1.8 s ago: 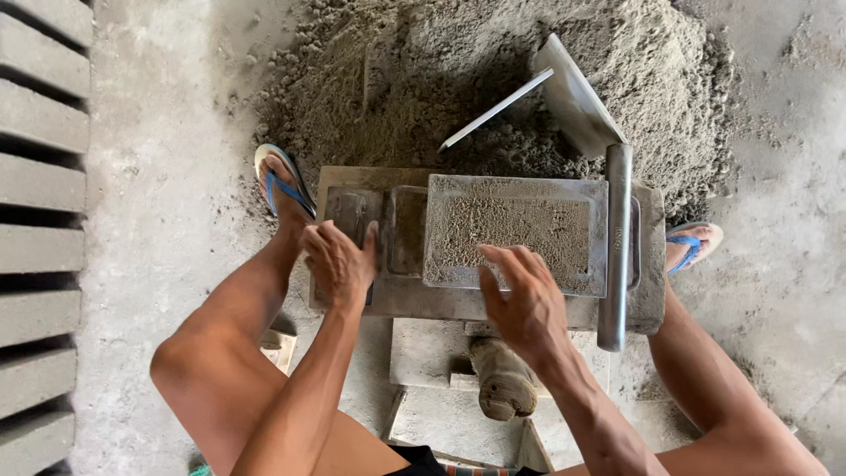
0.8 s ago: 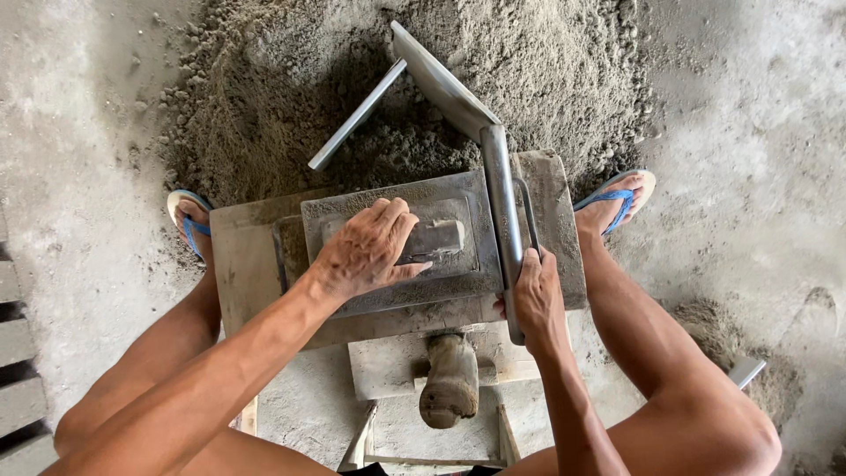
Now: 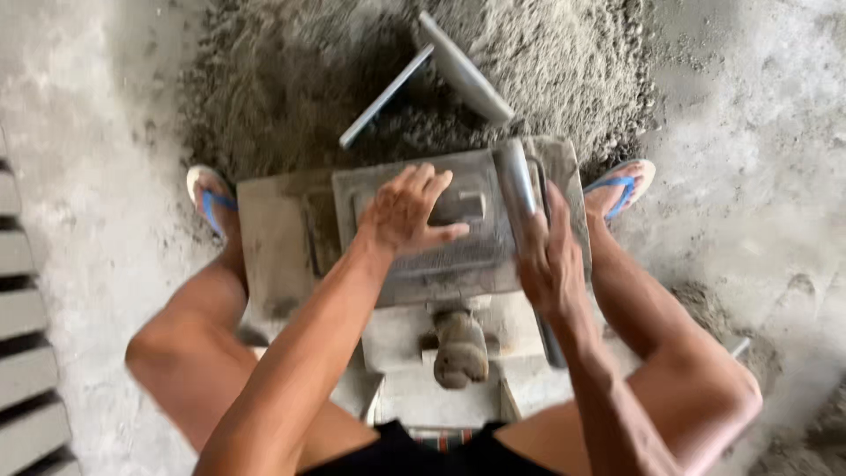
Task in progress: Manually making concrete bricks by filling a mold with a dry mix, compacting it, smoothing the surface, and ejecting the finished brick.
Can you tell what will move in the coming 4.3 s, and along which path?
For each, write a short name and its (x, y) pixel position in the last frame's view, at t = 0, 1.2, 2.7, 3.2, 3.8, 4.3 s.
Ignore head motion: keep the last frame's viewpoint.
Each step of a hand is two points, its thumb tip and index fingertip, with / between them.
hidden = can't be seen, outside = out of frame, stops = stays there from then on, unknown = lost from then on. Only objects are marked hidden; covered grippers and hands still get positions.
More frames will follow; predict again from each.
metal press lid with handle: (430, 217) (411, 238) (423, 231) stops
steel pipe: (533, 251) (448, 287) (551, 263) (553, 216) stops
metal brick mold with two handles: (426, 222) (426, 222) (426, 222) (426, 222) (431, 240) (434, 214)
left hand: (462, 245)/(443, 193) (410, 272)/(384, 206) (371, 224)/(341, 192) (319, 210)/(313, 194) (303, 228)/(322, 241) (449, 366)/(444, 365)
right hand: (531, 245)/(534, 224) (421, 232)/(432, 267) (533, 229)/(534, 268) (548, 219)/(566, 210) (543, 200)/(538, 197) (446, 350)/(460, 346)

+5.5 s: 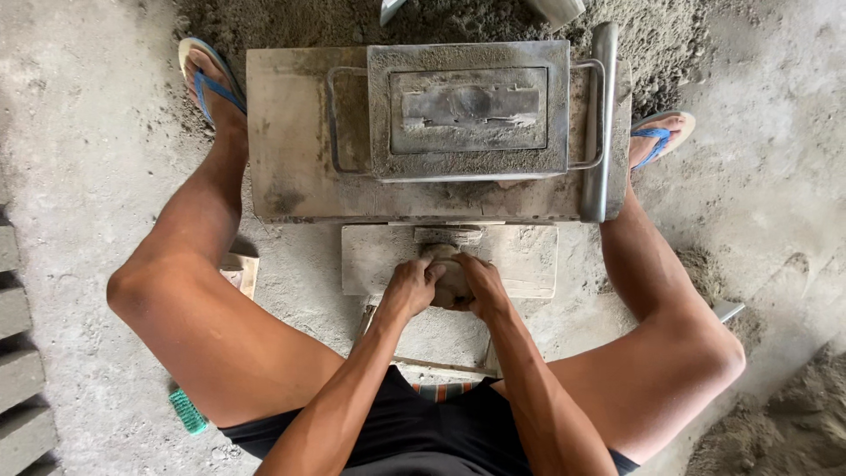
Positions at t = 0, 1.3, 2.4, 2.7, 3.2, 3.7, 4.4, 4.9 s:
metal press lid with handle: (468, 110) (460, 192) (454, 340) (475, 295) (466, 292) (291, 120) (300, 149) (300, 149)
metal brick mold with two handles: (468, 112) (461, 197) (450, 263) (440, 257) stops
left hand: (449, 272)/(441, 274) (410, 68)/(386, 94) (365, 252)/(367, 262) (459, 304)/(450, 278) (486, 333)/(479, 281) (327, 159)/(289, 136) (362, 227)/(383, 241) (361, 229)/(394, 240)
right hand: (448, 257)/(458, 262) (577, 241)/(543, 231) (544, 266)/(540, 273) (552, 318)/(537, 287) (531, 333)/(527, 292) (311, 112)/(291, 101) (589, 251)/(564, 241) (551, 243)/(527, 248)

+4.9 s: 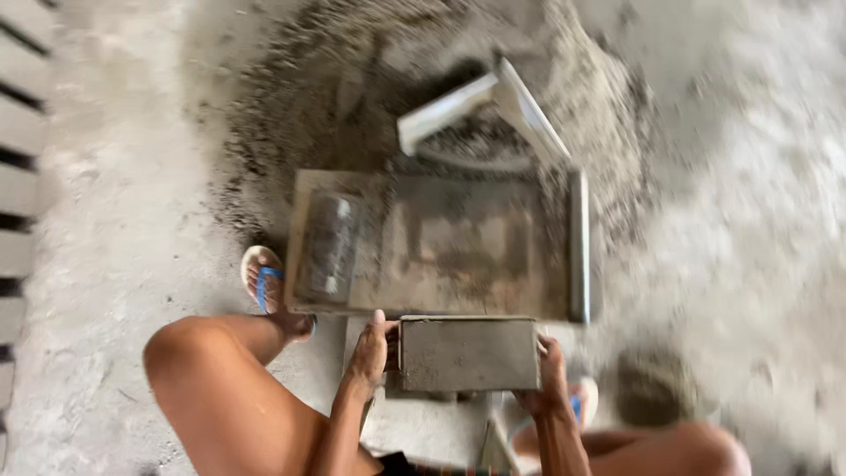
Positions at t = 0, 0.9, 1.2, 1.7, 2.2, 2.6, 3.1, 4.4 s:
fresh concrete brick: (469, 354) hidden hidden hidden outside outside outside hidden

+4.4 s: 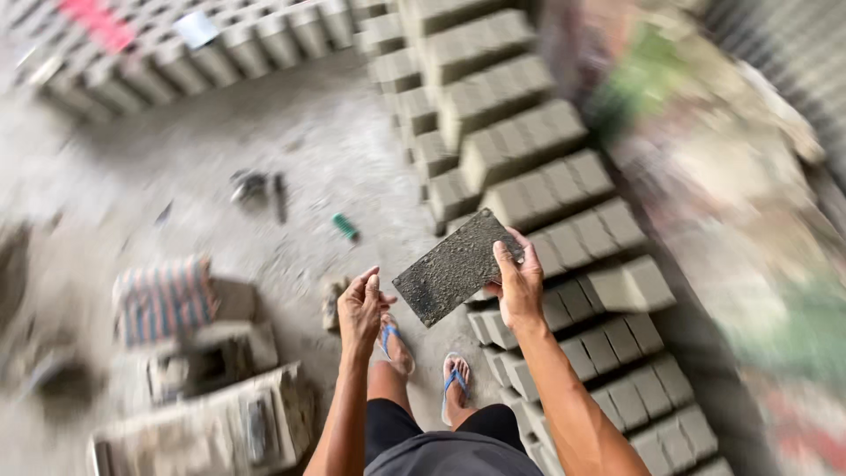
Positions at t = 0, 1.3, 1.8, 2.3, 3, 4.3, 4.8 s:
black riveted base plate: (457, 267) (330, 255) (269, 248) (258, 353) outside (297, 419) (254, 261)
green scrub brush: (345, 226) (355, 222) (257, 233) (275, 334) (328, 425) (335, 388) (291, 220)
left hand: (377, 282)/(382, 274) (311, 295)/(317, 304) (265, 252)/(268, 255) (260, 362)/(261, 367) outside (306, 423)/(315, 411) (257, 268)/(274, 270)
right hand: (498, 246)/(509, 232) (345, 227)/(353, 214) (242, 231)/(255, 234) (259, 340)/(250, 343) (295, 460)/(302, 457) (301, 400)/(293, 401) (269, 219)/(272, 214)

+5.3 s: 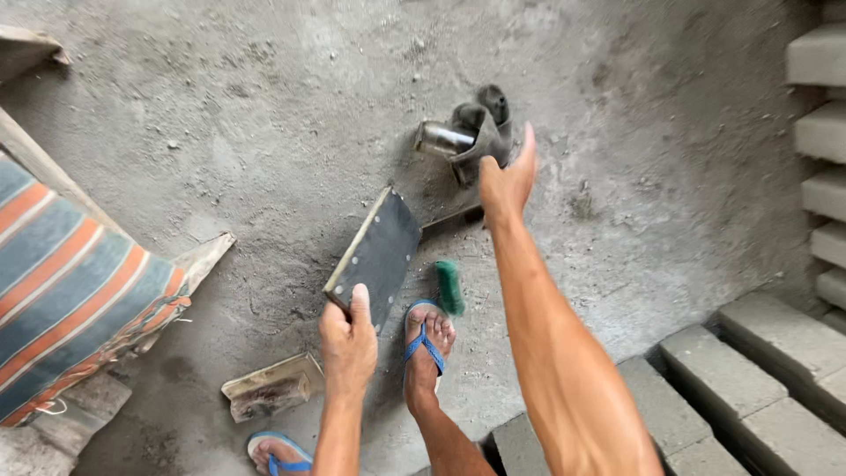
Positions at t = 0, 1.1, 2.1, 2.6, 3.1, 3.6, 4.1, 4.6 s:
black riveted base plate: (377, 259) (336, 296) (266, 468) outside outside outside outside outside
dark gray rag: (484, 135) (474, 249) (278, 468) (331, 363) (282, 411) (394, 442) (297, 462) (351, 399)
left hand: (357, 296)/(368, 322) (315, 340)/(299, 306) outside outside outside outside outside outside
right hand: (485, 175)/(520, 137) (486, 278)/(486, 270) outside (280, 420)/(287, 382) (247, 466)/(242, 434) (389, 400)/(375, 432) outside (331, 439)/(337, 405)

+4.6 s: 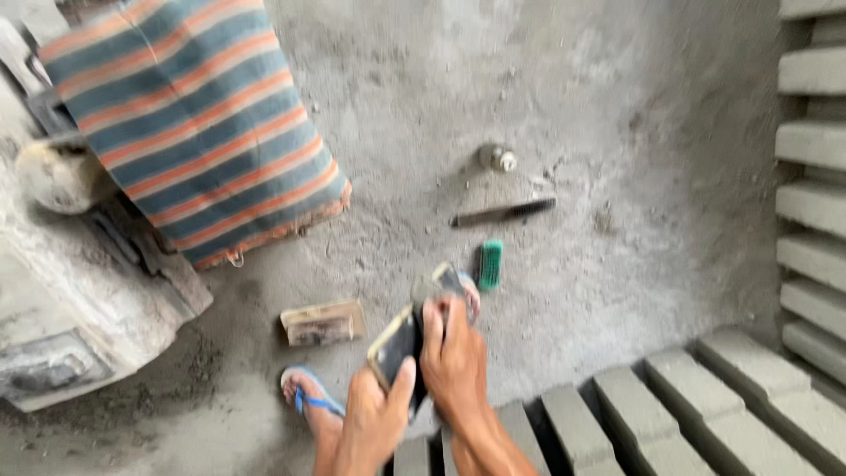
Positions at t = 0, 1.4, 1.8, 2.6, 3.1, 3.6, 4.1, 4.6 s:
black riveted base plate: (412, 337) (433, 288) (429, 266) (423, 282) (130, 437) outside outside outside
dark gray rag: (434, 291) (466, 244) (536, 193) (505, 144) (505, 144) (505, 144) hidden hidden
left hand: (413, 356)/(399, 387) (435, 318)/(433, 341) (415, 299)/(412, 311) (406, 314)/(404, 328) (152, 427)/(181, 381) outside outside outside
right hand: (439, 293)/(443, 276) (474, 249)/(474, 258) (551, 185)/(548, 197) (491, 172)/(518, 146) outside/(75, 435) unknown

